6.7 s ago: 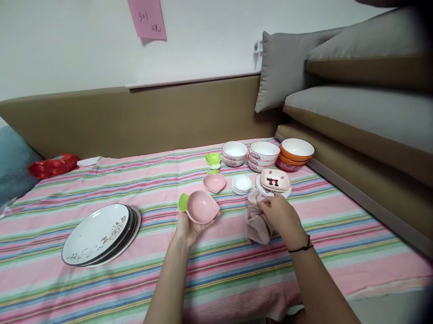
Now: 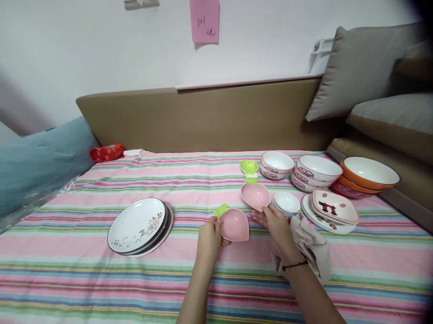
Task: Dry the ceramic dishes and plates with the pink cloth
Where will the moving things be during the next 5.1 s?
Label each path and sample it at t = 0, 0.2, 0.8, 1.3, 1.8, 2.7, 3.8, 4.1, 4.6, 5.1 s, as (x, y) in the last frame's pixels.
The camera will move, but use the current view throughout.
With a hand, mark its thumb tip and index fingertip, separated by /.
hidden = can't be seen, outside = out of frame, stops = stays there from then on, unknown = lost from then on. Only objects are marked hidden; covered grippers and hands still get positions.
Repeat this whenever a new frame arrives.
pink peach-shaped bowl with green leaf: (233, 225) (233, 223) (234, 234) (234, 235) (234, 235) (247, 232) (254, 232) stops
pink peach-shaped bowl with green leaf: (255, 195) (253, 203) (235, 219) (234, 221) (234, 220) (247, 219) (254, 220) stops
left hand: (220, 221)/(224, 223) (216, 218)/(220, 222) (216, 213)/(217, 211) (216, 216)/(218, 215) (216, 215)/(215, 212) (238, 216)/(236, 218) (237, 218)/(231, 210) (235, 218)/(229, 209) (229, 218)/(227, 211) (229, 222)/(228, 214)
right hand: (259, 207)/(260, 206) (262, 216)/(261, 219) (249, 228)/(247, 235) (248, 226)/(242, 221) (250, 225)/(246, 217) (264, 214)/(255, 221) (273, 211)/(300, 193) (277, 211)/(298, 193) (284, 214)/(269, 196) (283, 214)/(270, 199)

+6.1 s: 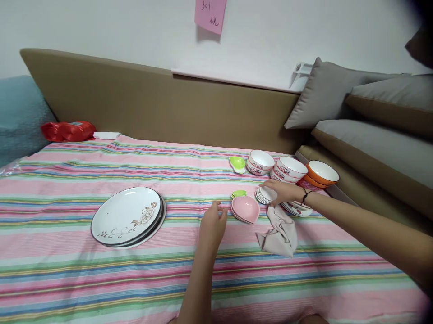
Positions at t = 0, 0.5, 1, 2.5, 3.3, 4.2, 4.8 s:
small white dish: (269, 192) (261, 198) (250, 206) (246, 208) (251, 204) (254, 207) (254, 207)
left hand: (225, 209)/(223, 203) (226, 209)/(223, 203) (225, 209)/(224, 203) (229, 210)/(227, 204) (247, 214)/(239, 199) (240, 208)/(226, 199) (240, 207)/(224, 198)

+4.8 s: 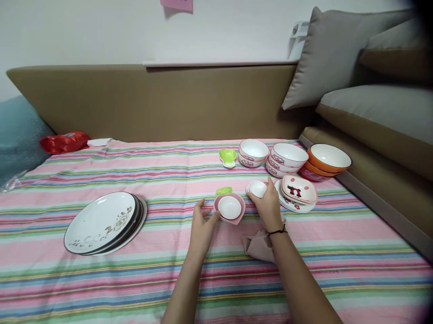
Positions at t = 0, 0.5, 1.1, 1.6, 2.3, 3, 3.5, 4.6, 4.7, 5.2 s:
small white dish: (257, 189) (257, 189) (233, 204) (230, 207) (230, 205) (229, 207) (229, 207) hidden hidden hidden
stack of small white dishes: (256, 192) (256, 192) (256, 192) (256, 192) (256, 192) (257, 191) (256, 191) (233, 203) stops
left hand: (217, 209)/(205, 200) (214, 207)/(203, 200) (213, 200)/(222, 197) (215, 202)/(224, 202) (215, 200)/(222, 201) (216, 201)/(225, 207) (216, 203)/(224, 215) (215, 202)/(221, 199) stops
right hand: (249, 189)/(266, 176) (249, 192)/(265, 177) (233, 215)/(232, 186) (227, 217)/(226, 194) (234, 215)/(229, 191) (252, 197)/(266, 182) (249, 196)/(267, 180) (225, 214)/(240, 181) (223, 214)/(238, 182) (226, 215)/(237, 183)

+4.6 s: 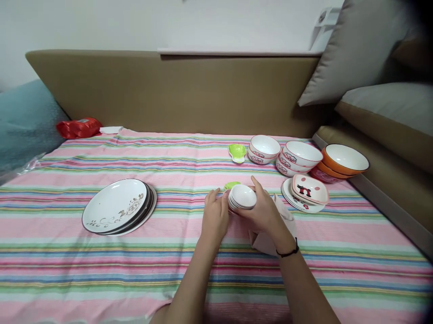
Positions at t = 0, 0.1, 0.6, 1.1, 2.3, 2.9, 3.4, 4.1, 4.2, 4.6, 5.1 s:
left hand: (225, 194)/(229, 192) (226, 195)/(230, 193) (226, 194)/(233, 192) (240, 207)/(235, 188) (237, 210)/(232, 191) (243, 207)/(237, 189) (228, 201)/(228, 188) (219, 208)/(231, 199) (219, 208)/(231, 198) (220, 210)/(232, 195) (217, 204)/(225, 192)
right hand: (234, 206)/(250, 175) (232, 207)/(249, 176) (234, 208)/(247, 178) (249, 206)/(254, 180) (250, 207)/(250, 188) (248, 206)/(247, 191) (259, 202)/(254, 190) (258, 204)/(243, 199) (256, 204)/(241, 198) (256, 205)/(242, 196) (259, 203)/(252, 197)

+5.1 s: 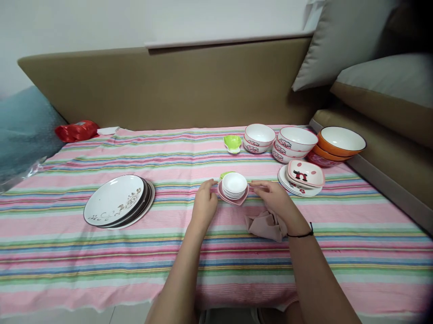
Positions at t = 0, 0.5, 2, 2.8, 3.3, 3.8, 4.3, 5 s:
pink peach-shaped bowl with green leaf: (233, 195) (232, 194) (251, 171) (262, 160) (264, 160) (267, 159) (271, 164) (277, 172)
stack of small white dishes: (234, 184) (233, 184) (251, 162) (264, 151) (266, 151) (270, 149) (273, 153) (279, 161)
left hand: (211, 194)/(219, 182) (222, 188)/(227, 184) (244, 170)/(241, 167) (256, 163)/(251, 160) (261, 165)/(254, 163) (263, 168)/(262, 167) (261, 179)/(256, 175) (210, 281)/(217, 253)
right hand: (253, 191)/(246, 185) (239, 205)/(237, 197) (259, 180)/(262, 173) (262, 166)/(268, 162) unknown

